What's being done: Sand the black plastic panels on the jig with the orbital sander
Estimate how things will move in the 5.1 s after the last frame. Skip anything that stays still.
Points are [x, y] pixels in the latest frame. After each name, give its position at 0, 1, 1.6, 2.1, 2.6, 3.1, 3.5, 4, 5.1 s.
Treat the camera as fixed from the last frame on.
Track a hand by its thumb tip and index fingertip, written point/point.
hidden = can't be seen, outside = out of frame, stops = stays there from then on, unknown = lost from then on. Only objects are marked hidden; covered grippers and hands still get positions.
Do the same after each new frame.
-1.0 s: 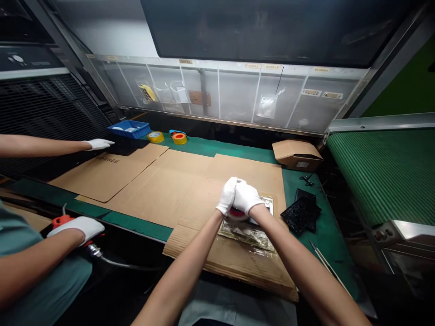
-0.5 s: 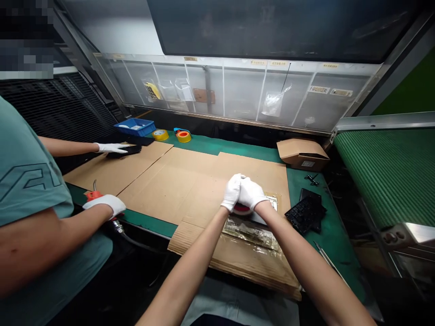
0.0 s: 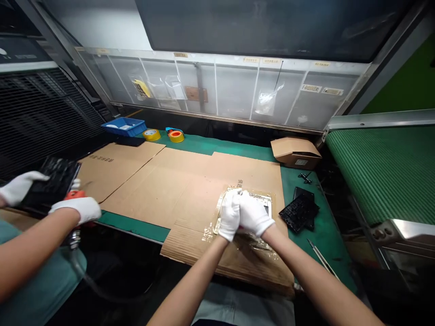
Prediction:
orbital sander with red pad: [241, 217] [279, 196] stops
black plastic panel: [258, 203] [233, 205] [192, 217] [167, 191] [170, 200] stops
black plastic panel: [298, 213] [298, 213] [298, 213] [301, 209] [327, 225] [247, 265] outside outside outside
small metal trimming knife: [315, 251] [315, 251] [315, 251] hidden hidden hidden [329, 262] [298, 302] outside
left hand: [237, 196]/[243, 193] [228, 223]/[211, 209] [181, 205]/[207, 199] [146, 195]/[166, 184] [226, 215]/[234, 208] [242, 232]/[242, 221] [233, 279]/[230, 263] [233, 299]/[231, 283] [226, 302]/[229, 287]
right hand: [237, 206]/[234, 199] [235, 219]/[234, 192] [315, 211]/[319, 206] [295, 217]/[309, 215] [331, 241]/[346, 232] [311, 260]/[309, 247] [331, 272]/[332, 263] [299, 320]/[296, 288] outside

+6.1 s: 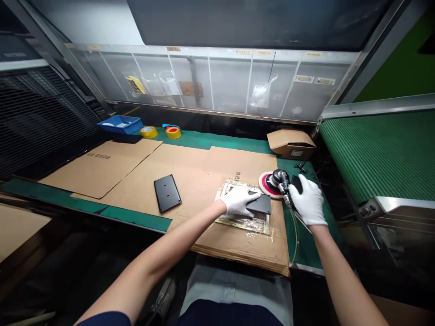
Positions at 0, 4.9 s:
orbital sander with red pad: [275, 183] [255, 207]
black plastic panel: [254, 202] [238, 199]
left hand: [253, 217]/[261, 196] [259, 187]/[264, 186]
right hand: [290, 184]/[299, 176] [256, 206]/[257, 192]

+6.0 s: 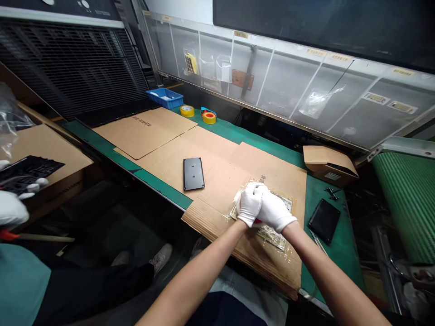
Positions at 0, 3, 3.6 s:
left hand: [260, 188]/[265, 188] [266, 186]/[272, 190] [258, 203]/[266, 205]
right hand: [254, 203]/[253, 194] [259, 205]/[262, 193] [259, 214]/[257, 203]

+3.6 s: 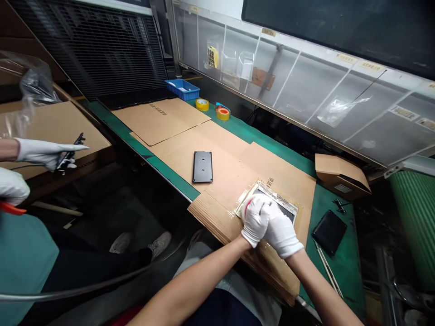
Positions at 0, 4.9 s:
orbital sander with red pad: [258, 214] [297, 217]
left hand: [267, 204]/[274, 206] [308, 203]/[308, 212]
right hand: [264, 214]/[263, 203] [294, 216]/[297, 209]

